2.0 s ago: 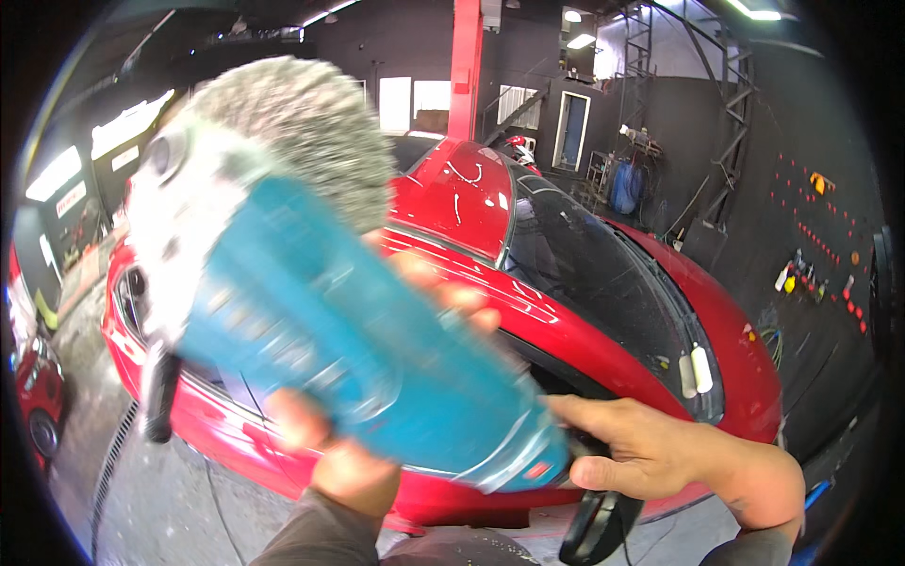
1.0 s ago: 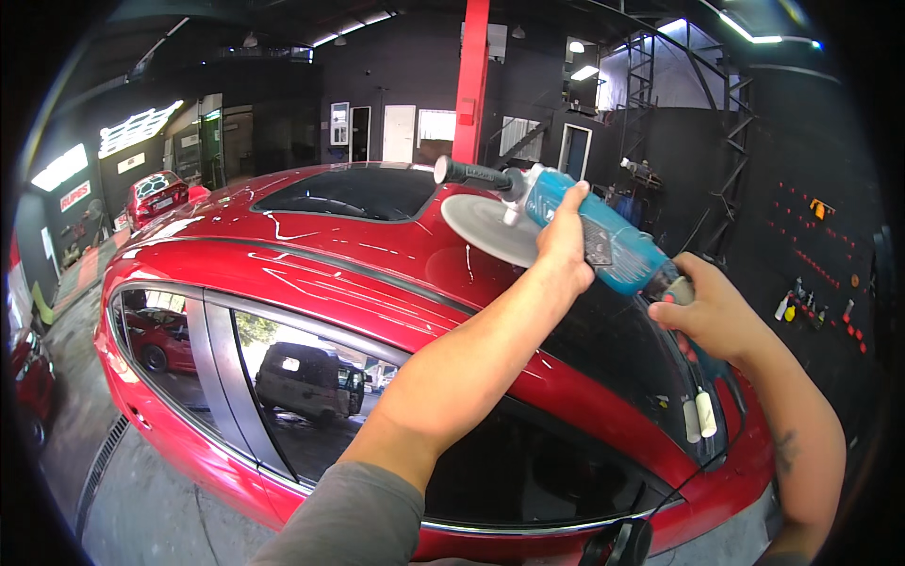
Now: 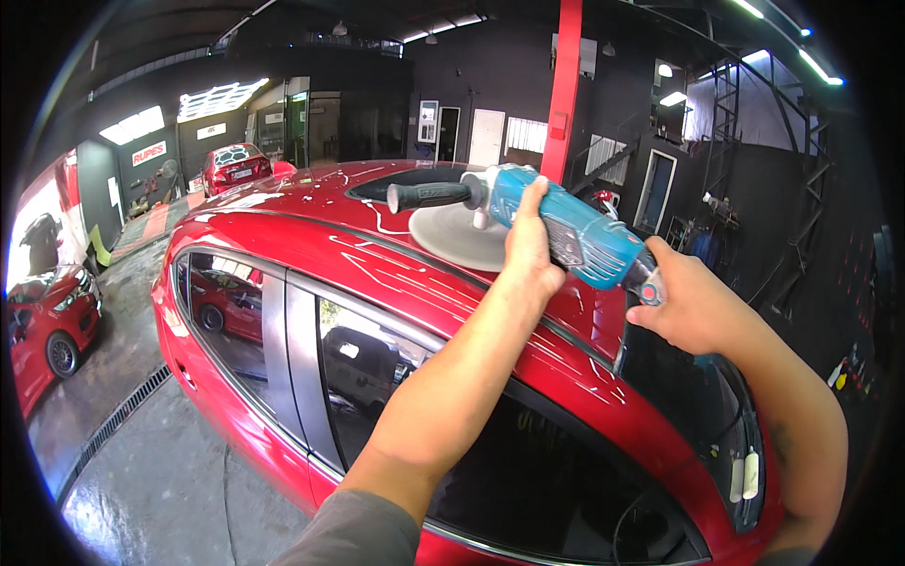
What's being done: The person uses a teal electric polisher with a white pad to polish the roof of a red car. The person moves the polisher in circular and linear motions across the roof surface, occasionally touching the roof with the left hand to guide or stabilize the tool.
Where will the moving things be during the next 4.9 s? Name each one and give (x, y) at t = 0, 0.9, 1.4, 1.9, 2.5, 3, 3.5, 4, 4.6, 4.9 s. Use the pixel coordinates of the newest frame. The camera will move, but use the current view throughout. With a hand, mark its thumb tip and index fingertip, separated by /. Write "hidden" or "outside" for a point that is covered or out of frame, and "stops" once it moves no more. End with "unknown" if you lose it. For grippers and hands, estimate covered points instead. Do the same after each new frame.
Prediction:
teal electric polisher with white pad: (540, 222) (416, 176) (560, 223) (628, 262) (491, 203) (400, 155) (490, 189) (657, 280) (465, 191) (366, 165)
left hand: (541, 173)/(557, 189) (398, 138)/(443, 155) (450, 213)/(430, 177) (523, 238)/(524, 230) (390, 214)/(400, 193) (326, 187)/(342, 168) (386, 195)/(409, 172) (545, 244)/(566, 231) (371, 213)/(384, 177) (299, 196)/(308, 170)
right hand: (634, 318)/(648, 267) (510, 230)/(518, 184) (654, 315)/(661, 276) (699, 373)/(712, 320) (598, 295)/(609, 234) (492, 212)/(499, 167) (588, 278)/(603, 219) (723, 413)/(746, 340) (577, 280)/(580, 217) (445, 214)/(451, 165)

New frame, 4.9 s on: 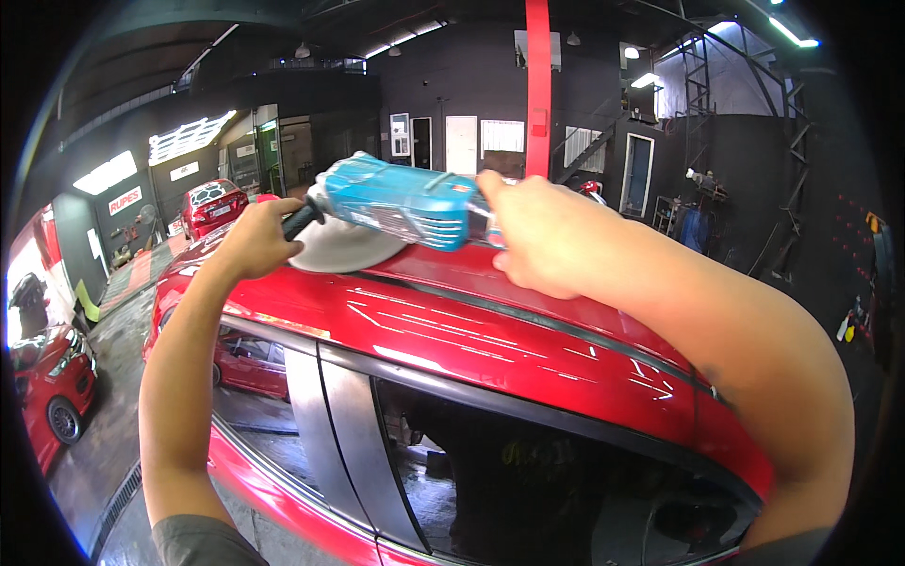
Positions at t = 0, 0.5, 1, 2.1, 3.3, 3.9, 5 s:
teal electric polisher with white pad: (382, 201) (560, 235) (692, 278) (464, 202) (350, 192) (645, 260) (467, 204)
left hand: (296, 248)/(301, 212) (423, 245)/(448, 204) (569, 259)/(588, 214) (345, 225)/(360, 195) (276, 225)/(282, 195) (517, 253)/(531, 236) (343, 232)/(350, 192)
right hand: (507, 261)/(501, 195) (692, 337)/(691, 250) (790, 379)/(790, 300) (621, 285)/(601, 206) (466, 239)/(460, 171) (772, 366)/(772, 280) (611, 278)/(595, 201)

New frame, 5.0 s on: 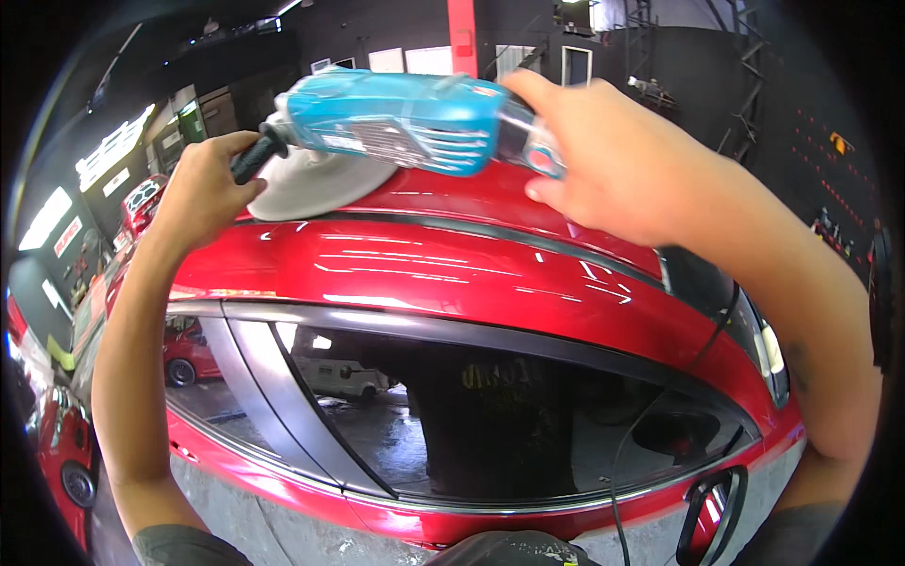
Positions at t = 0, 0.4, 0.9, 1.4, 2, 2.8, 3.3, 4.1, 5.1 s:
teal electric polisher with white pad: (371, 125) (669, 204) (723, 247) (638, 187) (647, 202) (685, 217) (588, 152) (662, 179) (583, 127)
left hand: (254, 185)/(257, 144) (530, 183)/(540, 149) (626, 218)/(631, 194) (483, 189)/(495, 140) (494, 198)/(504, 151) (541, 206)/(554, 160) (421, 159)/(437, 112) (568, 119)/(555, 85) (423, 265)/(413, 257)
right hand: (541, 176)/(512, 98) (745, 319)/(748, 247) (764, 350)/(771, 284) (727, 287)/(730, 215) (729, 308)/(733, 238) (752, 324)/(761, 253) (718, 263)/(701, 182) (747, 251)/(741, 213) (645, 161)/(638, 139)

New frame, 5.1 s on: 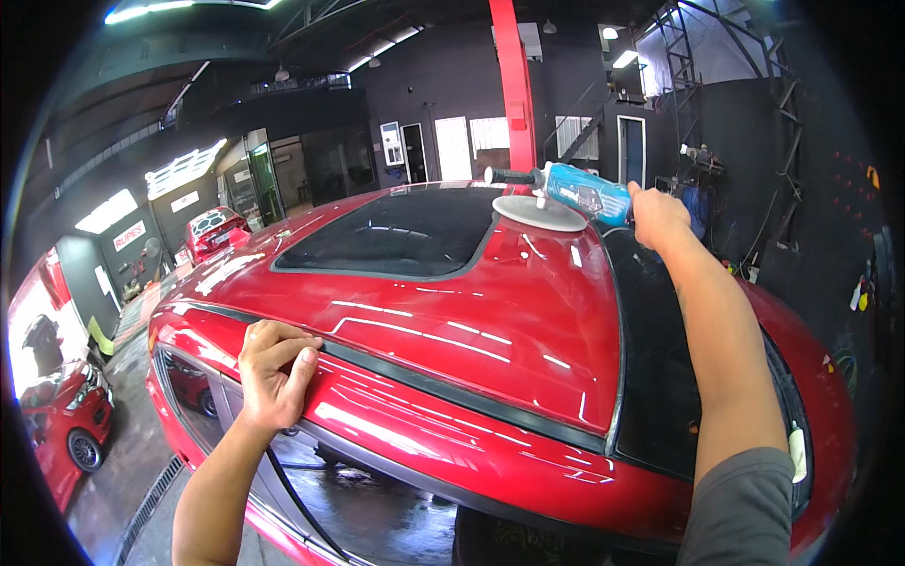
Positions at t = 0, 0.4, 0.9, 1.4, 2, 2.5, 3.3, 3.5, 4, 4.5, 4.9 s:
teal electric polisher with white pad: (573, 191) (572, 196) (614, 253) (600, 244) (578, 193) (583, 202) (596, 269) (595, 253) (566, 183) (567, 180) (597, 211)
left hand: (313, 353)/(313, 343) (308, 347)/(311, 341) (314, 344)/(312, 342) (324, 359)/(318, 360) (341, 360)/(336, 350) (325, 346)/(322, 349) (308, 339)/(304, 344) (310, 340)/(306, 346) (322, 346)/(321, 344) (318, 345)/(319, 338) (312, 338)/(309, 345)
right hand: (650, 225)/(641, 198) (661, 232)/(647, 200) (730, 322)/(722, 267) (715, 301)/(703, 246) (648, 214)/(635, 184) (679, 239)/(667, 210) (741, 348)/(731, 286) (729, 323)/(715, 267) (656, 216)/(643, 189) (651, 209)/(637, 180) (719, 263)/(699, 224)

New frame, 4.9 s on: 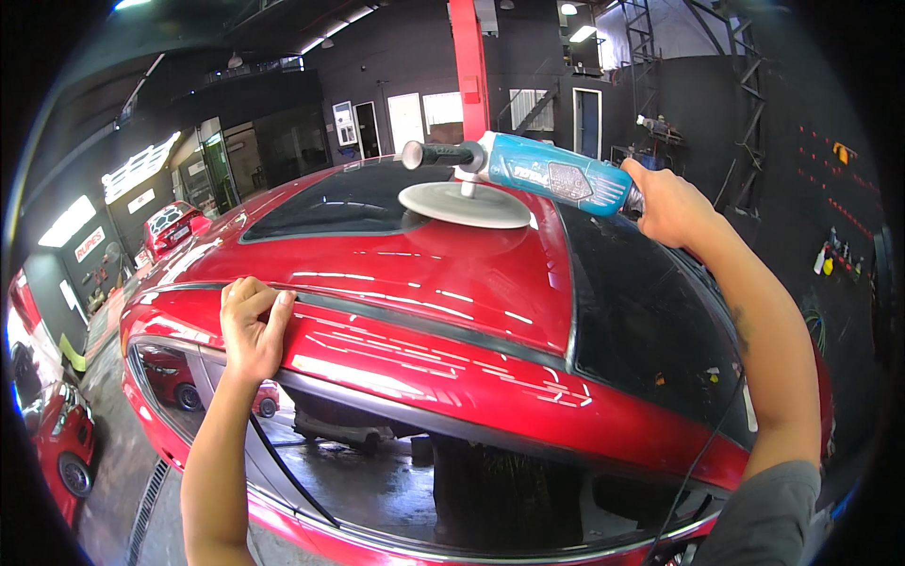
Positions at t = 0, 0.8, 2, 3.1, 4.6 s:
teal electric polisher with white pad: (537, 171) (582, 187) (595, 201) (609, 232) (623, 244)
right hand: (654, 212)/(634, 179) (679, 241)/(668, 208) (690, 266)/(687, 231) (721, 323)/(717, 273) (725, 334)/(721, 276)

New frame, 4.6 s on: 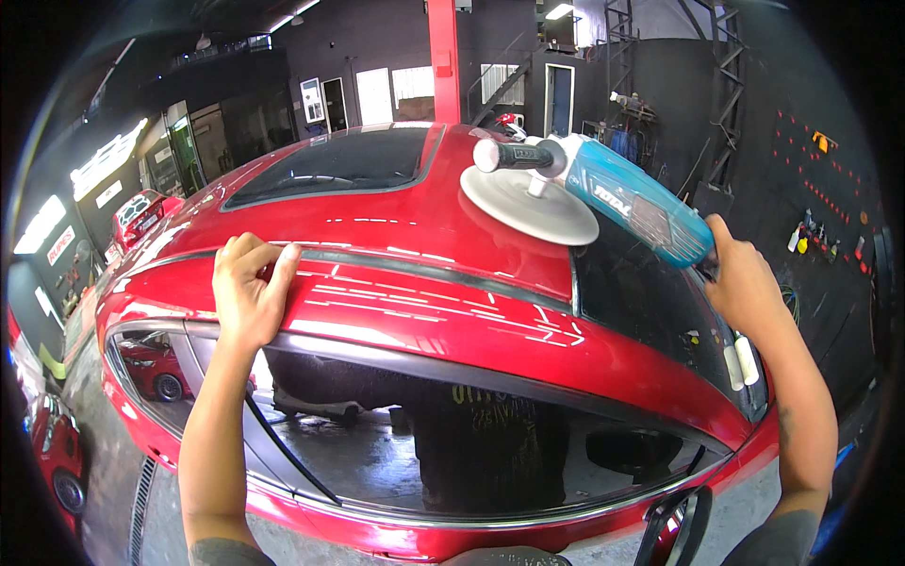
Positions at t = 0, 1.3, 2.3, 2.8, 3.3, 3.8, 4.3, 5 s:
teal electric polisher with white pad: (619, 198) (613, 201) (666, 280) (488, 184) (658, 252) (505, 176) (537, 170) (548, 131)
left hand: (295, 250)/(284, 259) (383, 159)/(353, 134) (537, 255)/(528, 223) (328, 221)/(320, 191) (516, 218)/(515, 180) (348, 198)/(351, 156) (405, 171)/(395, 141) (273, 291)/(257, 262)
right hand: (717, 282)/(712, 229) (720, 293)/(717, 240) (722, 376)/(740, 317) (633, 298)/(630, 235) (741, 340)/(745, 279) (652, 264)/(636, 197) (673, 230)/(660, 170) (624, 166)/(615, 144)

